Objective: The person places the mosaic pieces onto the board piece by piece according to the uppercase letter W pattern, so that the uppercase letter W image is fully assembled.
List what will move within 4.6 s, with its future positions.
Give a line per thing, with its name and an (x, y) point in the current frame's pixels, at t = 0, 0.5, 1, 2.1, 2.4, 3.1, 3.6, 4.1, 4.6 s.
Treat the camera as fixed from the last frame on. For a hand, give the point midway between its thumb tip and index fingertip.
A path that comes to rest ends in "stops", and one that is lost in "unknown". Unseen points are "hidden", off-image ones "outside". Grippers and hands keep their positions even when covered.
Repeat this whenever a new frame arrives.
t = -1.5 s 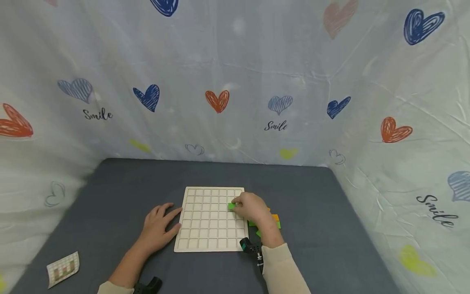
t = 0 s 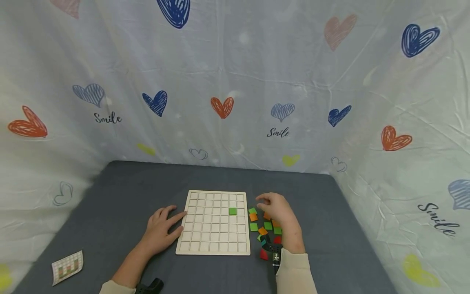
orange square tile: (253, 217) (253, 217) (252, 210) (232, 221) stops
right hand: (255, 203) (253, 217) (254, 212) (235, 227) (233, 222) (232, 219) (233, 218) (257, 210) (269, 221)

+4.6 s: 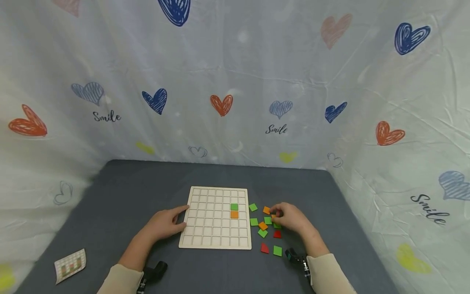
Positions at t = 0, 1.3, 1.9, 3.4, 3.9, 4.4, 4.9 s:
green square tile: (268, 220) (261, 210) (241, 216) (234, 223) stops
right hand: (269, 216) (259, 212) (241, 219) (239, 225) (257, 238) (261, 250) (259, 244)

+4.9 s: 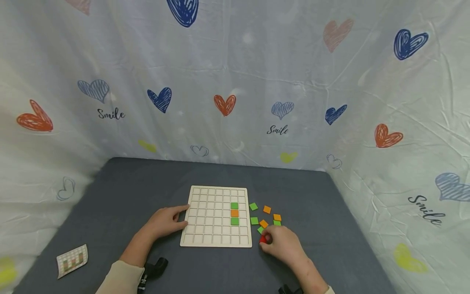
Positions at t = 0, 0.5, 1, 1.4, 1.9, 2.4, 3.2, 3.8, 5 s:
red quarter-circle tile: (264, 239) (249, 227) (236, 231) (236, 235) (235, 231) stops
green square tile: (254, 220) (254, 220) (254, 220) (254, 220) (254, 220) (254, 220) (254, 220) (254, 220) (230, 221)
right hand: (260, 242) (244, 229) (232, 236) (232, 237) (234, 235) (237, 232) (256, 221) (255, 222) (231, 223)

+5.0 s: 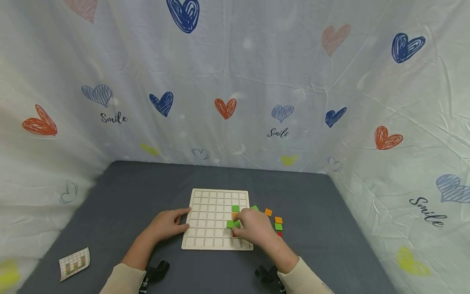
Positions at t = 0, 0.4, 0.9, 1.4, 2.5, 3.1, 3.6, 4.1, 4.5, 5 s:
green square tile: (231, 224) (227, 232) stops
orange square tile: (266, 226) (266, 226) (266, 226) (266, 226) (266, 226) (266, 226) (267, 225) (265, 221) (252, 220) (234, 226)
right hand: (232, 226) (229, 235) (227, 237) (228, 237) (252, 229) (265, 227) (266, 225) (264, 223) (253, 223) (235, 228)

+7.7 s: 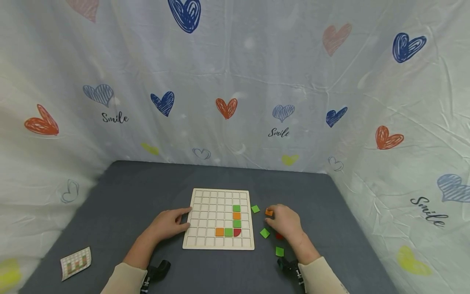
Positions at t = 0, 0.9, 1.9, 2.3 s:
green square tile: (265, 233) (264, 231) (244, 213) (230, 214)
right hand: (264, 217) (264, 236) (244, 216) (230, 216)

